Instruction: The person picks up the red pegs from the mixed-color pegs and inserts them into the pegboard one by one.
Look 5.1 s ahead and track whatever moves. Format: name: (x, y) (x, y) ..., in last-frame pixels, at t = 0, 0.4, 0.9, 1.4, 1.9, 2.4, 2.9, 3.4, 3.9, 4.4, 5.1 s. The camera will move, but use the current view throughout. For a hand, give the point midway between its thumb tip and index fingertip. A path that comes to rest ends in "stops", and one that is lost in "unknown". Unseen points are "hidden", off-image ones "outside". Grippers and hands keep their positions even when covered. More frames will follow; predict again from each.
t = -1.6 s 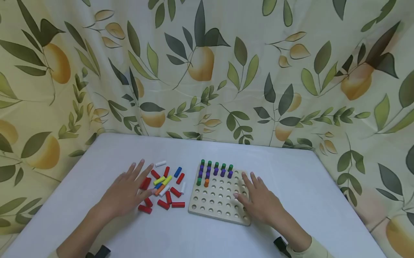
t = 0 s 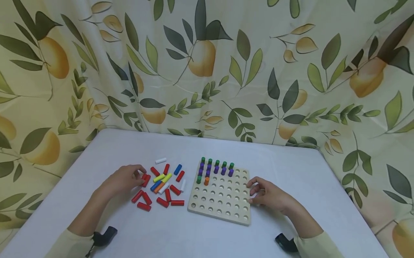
red peg: (146, 177) (143, 178) (139, 177) (139, 173) (146, 162) (165, 153) (192, 148) (219, 150) (235, 154) (237, 158) (240, 163)
left hand: (152, 179) (152, 181) (149, 177) (150, 177) (156, 166) (175, 155) (202, 151) (229, 152) (245, 157) (248, 161) (250, 165)

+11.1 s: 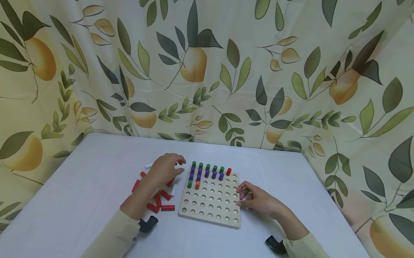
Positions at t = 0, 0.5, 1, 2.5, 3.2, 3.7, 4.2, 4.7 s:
red peg: (170, 182) (170, 182) (172, 178) (175, 170) (188, 163) (203, 161) (214, 161) (228, 164)
left hand: (192, 168) (182, 177) (181, 180) (185, 173) (198, 165) (213, 163) (224, 164) (237, 167)

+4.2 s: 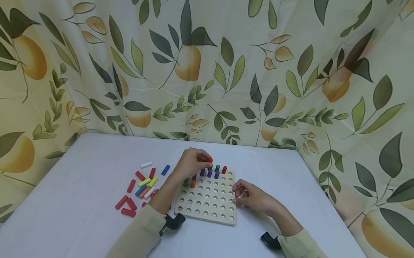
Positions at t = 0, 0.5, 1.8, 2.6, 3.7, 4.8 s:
red peg: (210, 160) (224, 162) (235, 166) (233, 168) stops
left hand: (219, 162) (232, 165) (244, 167) (242, 169) stops

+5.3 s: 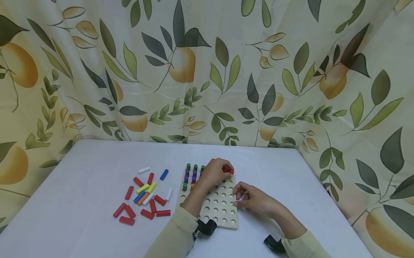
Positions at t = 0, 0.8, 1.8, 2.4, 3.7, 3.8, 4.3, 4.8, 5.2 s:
left hand: (240, 172) (240, 173) (240, 170) (234, 166) (184, 166) (181, 168) (158, 174) (146, 179) (144, 183)

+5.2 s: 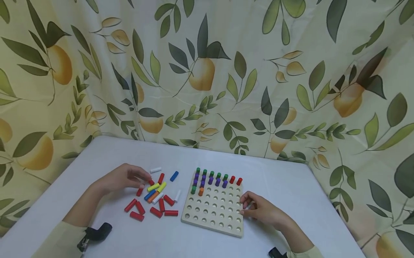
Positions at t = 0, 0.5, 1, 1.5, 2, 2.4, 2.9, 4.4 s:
red peg: (140, 191) (140, 191) (140, 188) (142, 185) (142, 186) (142, 180) (145, 175) (182, 166)
left hand: (156, 182) (153, 189) (151, 190) (152, 185) (153, 189) (153, 183) (153, 176) (192, 169)

